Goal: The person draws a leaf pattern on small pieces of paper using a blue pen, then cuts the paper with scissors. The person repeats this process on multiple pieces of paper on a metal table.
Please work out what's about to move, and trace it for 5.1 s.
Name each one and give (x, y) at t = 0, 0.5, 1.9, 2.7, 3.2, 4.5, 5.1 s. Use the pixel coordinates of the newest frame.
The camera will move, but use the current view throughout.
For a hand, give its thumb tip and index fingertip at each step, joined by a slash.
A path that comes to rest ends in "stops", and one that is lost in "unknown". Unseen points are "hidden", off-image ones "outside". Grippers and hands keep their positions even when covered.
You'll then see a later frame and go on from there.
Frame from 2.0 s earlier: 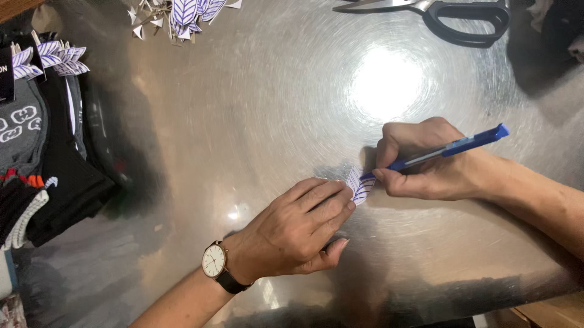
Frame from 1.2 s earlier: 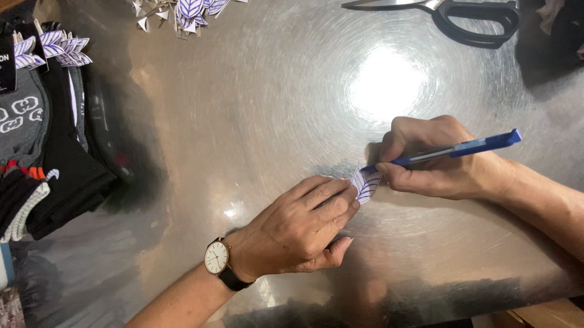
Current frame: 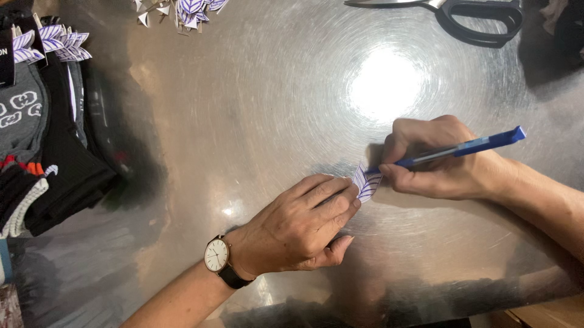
right hand: (387, 176)/(398, 172) (390, 181)/(403, 176) (390, 178)/(400, 174) (383, 176)/(395, 168) (385, 178)/(396, 169) (388, 190)/(399, 183) (388, 183)/(397, 177)

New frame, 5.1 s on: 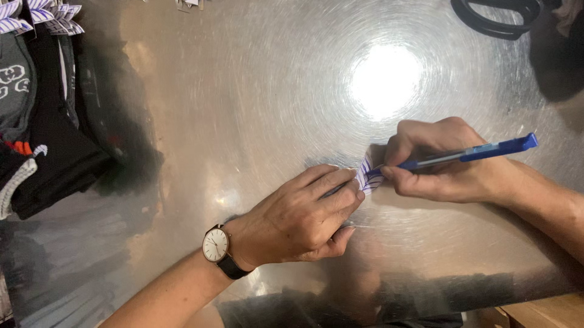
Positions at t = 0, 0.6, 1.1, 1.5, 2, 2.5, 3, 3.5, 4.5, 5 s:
blue ballpoint pen: (453, 158) (454, 161) (455, 166) (452, 166) (449, 163) (452, 170) (446, 173) (448, 174) (458, 154) (440, 177)
paper cutout with blue leaf pattern: (368, 176) (369, 177) (369, 175) (367, 174) (367, 175) (368, 174) (367, 175) (368, 175) (358, 177) (352, 172)
left hand: (348, 229)/(354, 208) (345, 226)/(354, 204) (348, 225)/(350, 205) (348, 221)/(346, 208) (349, 222)/(341, 212) (348, 223)/(339, 213) (345, 226)/(337, 208) (346, 225)/(336, 212) (340, 226)/(354, 197) (343, 229)/(350, 197)
right hand: (393, 181)/(402, 175) (392, 186)/(402, 178) (396, 190)/(410, 183) (389, 192)/(404, 183) (389, 183)/(401, 176) (389, 195)/(402, 186) (385, 198)/(396, 188) (385, 197)/(400, 187) (394, 169)/(406, 166) (383, 200)/(392, 185)

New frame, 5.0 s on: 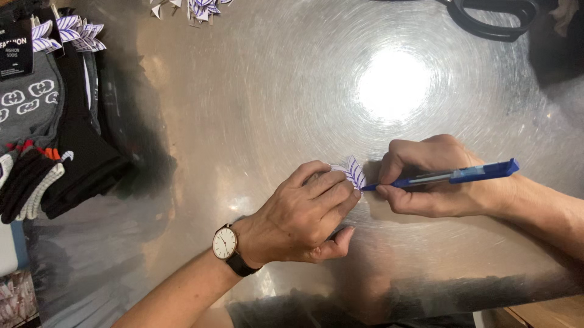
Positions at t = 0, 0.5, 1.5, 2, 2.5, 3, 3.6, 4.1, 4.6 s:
blue ballpoint pen: (441, 178) (446, 171) (443, 176) (443, 173) (446, 139) (440, 155) (444, 154) (441, 164) (439, 166)
left hand: (344, 230)/(351, 198) (333, 221)/(349, 194) (329, 217)/(349, 191) (330, 215)/(350, 191) (331, 215)/(352, 193) (331, 218)/(352, 196) (329, 221)/(354, 198) stops
right hand: (385, 200)/(393, 186) (385, 193)/(396, 183) (382, 197)/(391, 184) (384, 192)/(398, 184) (391, 162)/(399, 158) (379, 171)/(392, 163) (381, 170)/(393, 162) (380, 183)/(393, 173) (381, 183)/(393, 173)

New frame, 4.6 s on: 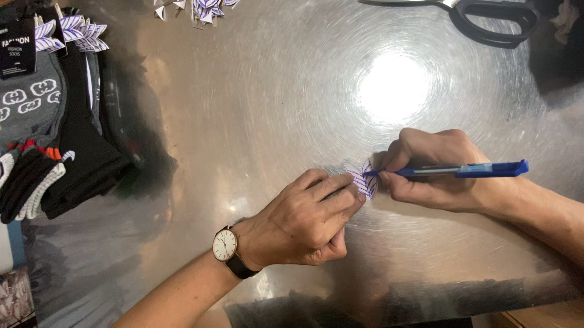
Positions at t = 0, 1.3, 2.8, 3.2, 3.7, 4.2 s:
blue ballpoint pen: (446, 170) (449, 169) (452, 153) (452, 152) (455, 155) (453, 161)
right hand: (387, 187)/(399, 177) (390, 171)/(403, 161) (395, 165)/(407, 159) (390, 165)/(404, 158) (394, 178)/(408, 174) (397, 182)/(409, 176)

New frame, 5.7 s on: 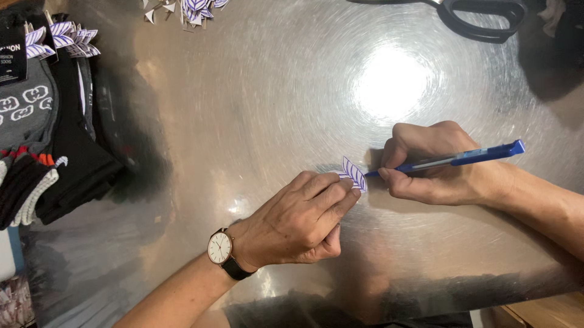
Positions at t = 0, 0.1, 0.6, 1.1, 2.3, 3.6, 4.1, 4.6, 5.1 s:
blue ballpoint pen: (444, 161) (443, 161) (446, 166) (445, 168) (446, 150) (446, 158) (445, 155) stops
paper cutout with blue leaf pattern: (352, 176) (351, 176) (351, 174) (350, 176) (362, 178) stops
left hand: (334, 228)/(355, 193) (333, 225)/(354, 193) (331, 226)/(354, 192) (332, 230)/(353, 192) (344, 238)/(357, 197) (346, 242)/(350, 211) (344, 241)/(346, 213) stops

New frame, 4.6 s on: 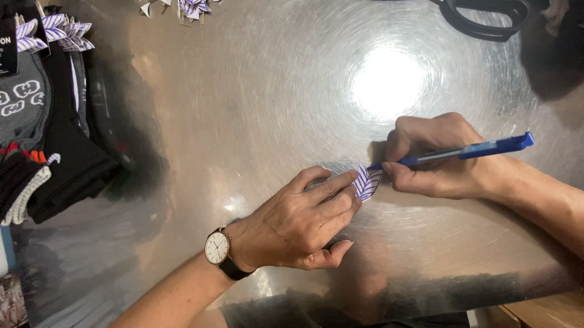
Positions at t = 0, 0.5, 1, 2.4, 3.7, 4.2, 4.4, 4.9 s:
blue ballpoint pen: (451, 154) (450, 153) (449, 155) (446, 156) (441, 176) stops
left hand: (345, 240)/(344, 217) (347, 243)/(346, 217) (345, 241)/(345, 214) (347, 246)/(355, 208) (347, 243)/(359, 199) (345, 241)/(359, 198) (347, 239)/(358, 197) (330, 231)/(347, 215)
right hand: (388, 177)/(400, 171) (382, 176)/(395, 170) (384, 168)/(395, 161) (384, 167)/(396, 160) (379, 190)/(393, 177) (381, 188)/(393, 180) (383, 192)/(393, 182) (386, 197)/(394, 190)

